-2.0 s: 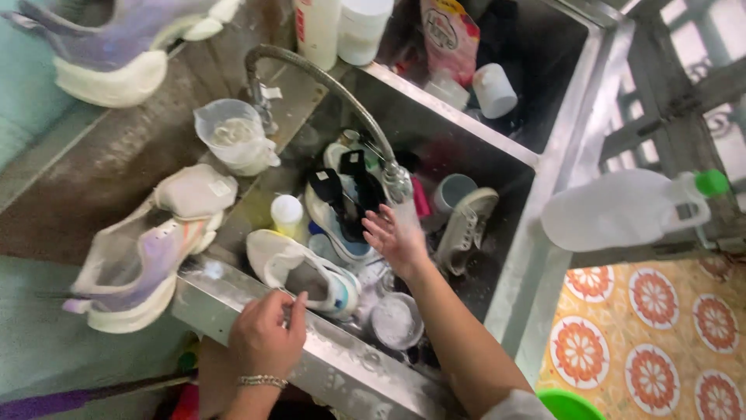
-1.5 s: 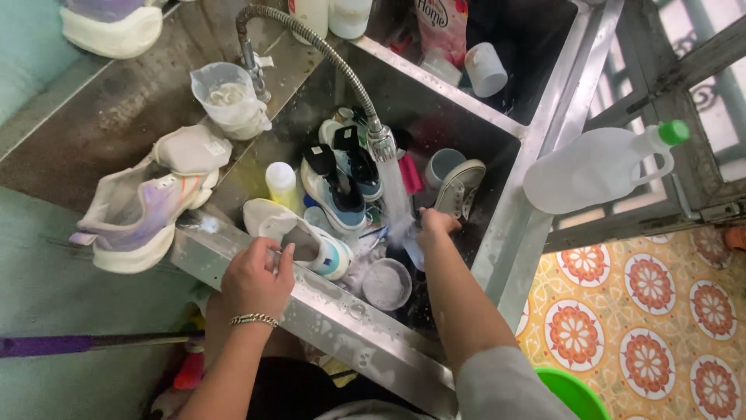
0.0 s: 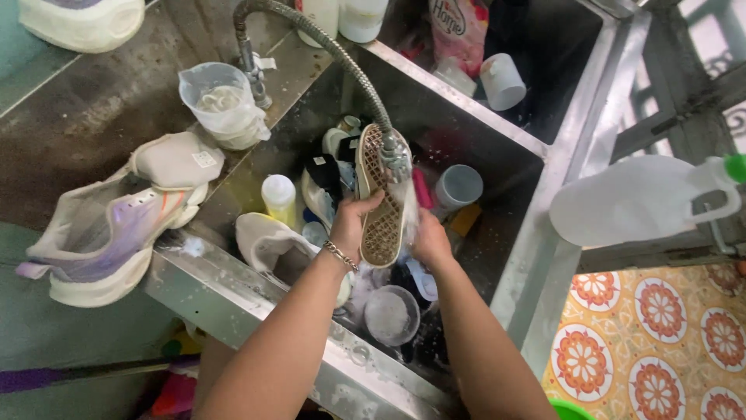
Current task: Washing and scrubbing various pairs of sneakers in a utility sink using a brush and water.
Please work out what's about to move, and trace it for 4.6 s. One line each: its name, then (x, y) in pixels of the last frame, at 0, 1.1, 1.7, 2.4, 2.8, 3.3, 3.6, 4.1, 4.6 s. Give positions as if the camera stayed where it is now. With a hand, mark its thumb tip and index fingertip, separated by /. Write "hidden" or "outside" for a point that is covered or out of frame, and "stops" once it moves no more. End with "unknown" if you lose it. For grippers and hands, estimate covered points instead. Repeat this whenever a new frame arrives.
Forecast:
white canvas sneaker with brown waffle sole: (382, 196) (343, 232) (357, 253) (384, 264) (362, 250) (352, 254) (357, 254) (359, 245) (397, 231)
blue scrub brush with white bristles: hidden (398, 312) (398, 293) (409, 241) (388, 238) (387, 241) (391, 236) (380, 245) (484, 214)
left hand: (392, 193)/(390, 184) (325, 230)/(333, 246) (329, 240)/(341, 265) (370, 228)/(372, 212) (337, 222)/(351, 212) (327, 235)/(335, 220) (333, 231)/(340, 218) (339, 227)/(350, 213) (356, 195)/(371, 188)
right hand: (403, 232)/(410, 213) (400, 327)/(397, 302) (390, 311)/(390, 286) (397, 249)/(410, 226) (376, 244)/(382, 227) (375, 246)/(379, 235) (376, 243)/(380, 230) (368, 255)/(369, 240) (480, 208)/(500, 196)

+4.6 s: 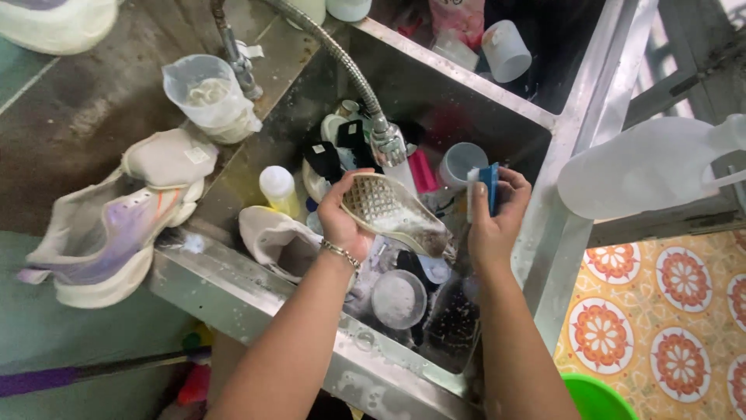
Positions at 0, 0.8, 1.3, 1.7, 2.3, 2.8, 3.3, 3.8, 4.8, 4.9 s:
white canvas sneaker with brown waffle sole: (394, 215) (408, 193) (417, 190) (424, 180) (396, 279) (387, 279) (377, 280) (377, 279) (368, 269) (367, 268)
blue scrub brush with white bristles: (485, 191) (445, 206) (464, 191) (466, 190) (452, 268) (408, 362) (420, 321) (426, 314) (403, 352) (406, 354)
left hand: (352, 180)/(367, 172) (363, 145)/(398, 149) (408, 172)/(402, 173) (429, 204)/(416, 190) (406, 343)/(400, 296) (397, 352)/(406, 317) (407, 353)/(399, 302) (405, 348)/(397, 305) (401, 339)/(406, 310) (394, 343)/(406, 312)
right hand: (480, 186)/(501, 172) (415, 241)/(452, 198) (417, 196)/(434, 192) (429, 175)/(427, 186) (473, 276)/(452, 249) (405, 335)/(418, 341) (426, 297)/(436, 313) (440, 285)/(445, 304) (408, 319)/(416, 331) (411, 322)/(421, 333)

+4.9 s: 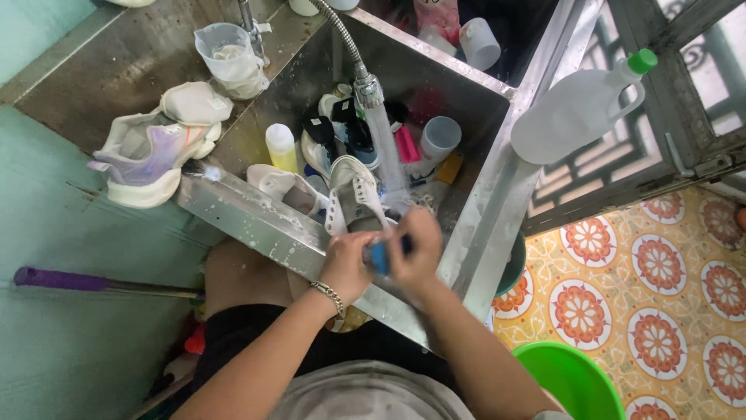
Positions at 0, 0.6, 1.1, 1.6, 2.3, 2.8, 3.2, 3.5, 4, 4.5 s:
white canvas sneaker with brown waffle sole: (354, 202) (355, 203) (353, 202) (353, 205) (350, 222) (358, 207) (364, 197) (377, 191) (375, 198) (378, 202)
blue scrub brush with white bristles: (382, 254) (388, 254) (371, 270) (383, 249) (389, 222) (403, 210) (423, 196) (384, 217) (386, 218) (386, 223)
left hand: (377, 265)/(386, 238) (387, 267)/(383, 239) (377, 266)/(377, 238) (380, 270)/(377, 239) (334, 234)/(336, 229) (341, 206)/(355, 199) (361, 201)/(360, 192) (366, 195)/(370, 197) (369, 219)/(369, 205) (371, 215)/(372, 205)
right hand: (386, 227)/(395, 240) (389, 227)/(401, 241) (362, 246)/(378, 254) (390, 218)/(398, 236) (375, 233)/(385, 223) (378, 226)/(381, 202) (425, 214)/(439, 173) (373, 245)/(374, 219) stops

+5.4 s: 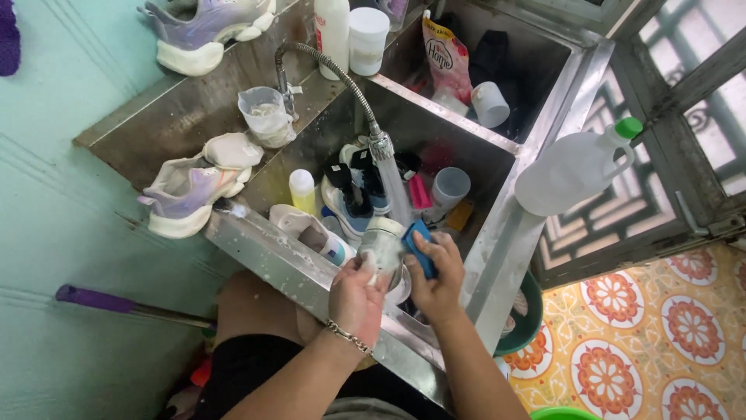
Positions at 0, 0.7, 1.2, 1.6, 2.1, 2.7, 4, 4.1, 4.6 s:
white canvas sneaker with brown waffle sole: (381, 249) (381, 247) (382, 245) (370, 236) (383, 225) (395, 219) (398, 232) (404, 233) (411, 223)
blue scrub brush with white bristles: (420, 246) (416, 250) (415, 258) (430, 242) (430, 232) (431, 232) (433, 240) (434, 243) (439, 240)
off-white shoe insole: hidden hidden hidden hidden hidden (398, 205) (409, 217) stops
left hand: (372, 252)/(374, 245) (370, 260)/(373, 247) (373, 258)/(371, 250) (351, 228)/(351, 218) (347, 194)/(353, 188) (413, 273)/(406, 239) (367, 275)/(334, 246) (374, 266)/(380, 254) (379, 261)/(394, 218)
right hand: (409, 256)/(414, 240) (405, 262)/(408, 246) (404, 271)/(409, 257) (421, 247)/(427, 231) (396, 258)/(393, 225) (419, 251)/(401, 245) (409, 262)/(394, 235) (414, 277)/(394, 235) (408, 269)/(397, 228)

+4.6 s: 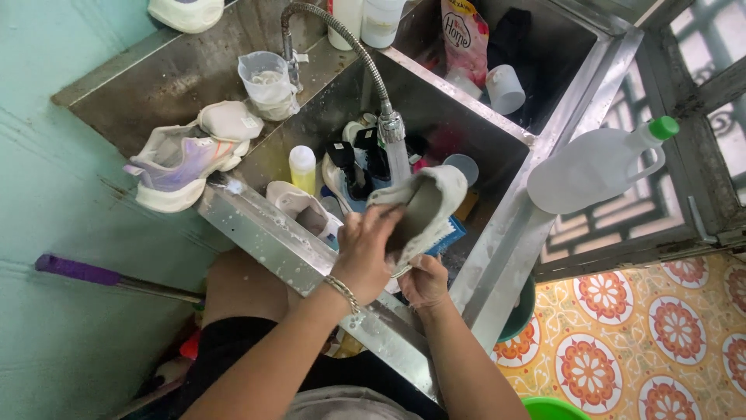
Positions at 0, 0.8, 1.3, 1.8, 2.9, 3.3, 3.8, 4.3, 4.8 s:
white canvas sneaker with brown waffle sole: (420, 218) (396, 233) (409, 227) (406, 216) stops
blue scrub brush with white bristles: (446, 237) (439, 231) (449, 221) (413, 220) (385, 258) (371, 286) (369, 283) (374, 277) (385, 270)
off-white shoe insole: (415, 213) (369, 194) (290, 175) (319, 229) (334, 264) (364, 249) (365, 253) (364, 254) (368, 263)
left hand: (385, 257)/(403, 212) (383, 207)/(380, 219) (302, 169)/(287, 177) (310, 219)/(304, 230) (331, 315)/(323, 268) (368, 276)/(365, 251) (361, 261)/(370, 254) (372, 278)/(369, 252) (361, 307)/(357, 258)
right hand: (412, 265)/(403, 221) (408, 237)/(392, 230) (417, 216)/(414, 228) (370, 234)/(387, 216) (386, 268)/(382, 255) (364, 301)/(365, 285) (360, 298)/(363, 284) (363, 298)/(365, 286) (374, 287)/(377, 271)

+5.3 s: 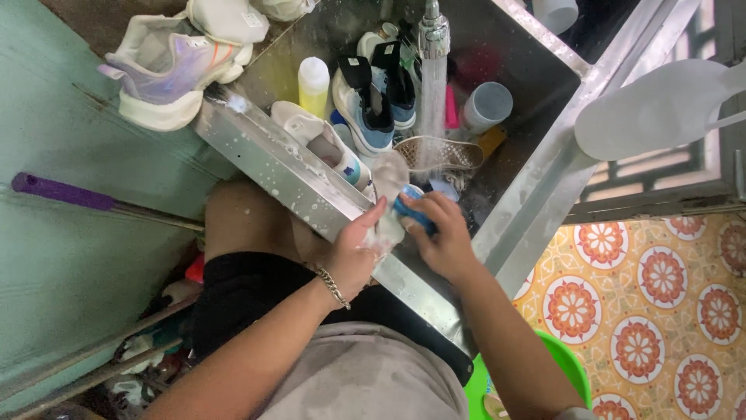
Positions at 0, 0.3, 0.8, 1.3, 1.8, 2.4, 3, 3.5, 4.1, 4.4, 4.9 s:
blue scrub brush with white bristles: (413, 209) (408, 214) (415, 213) (405, 210) (416, 213) (440, 213) (426, 190) (402, 219) (420, 227) (421, 227) (423, 214)
off-white shoe insole: (388, 201) (386, 207) (377, 232) (372, 222) (377, 237) (385, 236) (389, 199) (367, 232) (394, 221) (402, 211) (404, 207)
left hand: (382, 243)/(380, 198) (384, 237)/(382, 199) (352, 275)/(365, 229) (368, 241)/(359, 209) (362, 257)/(362, 228) (361, 252)/(363, 222) (379, 224)/(347, 187) (352, 258)/(343, 220) (390, 266)/(381, 215) (389, 256)/(382, 204) (393, 249)/(387, 198)
right hand: (404, 224)/(406, 207) (397, 228)/(400, 215) (408, 229)/(408, 211) (398, 219)/(399, 203) (406, 223)/(405, 205) (431, 216)/(436, 199) (393, 226)/(421, 175) (390, 232)/(399, 202) (410, 238)/(412, 223) (409, 237)/(414, 221) (414, 227)/(418, 213)

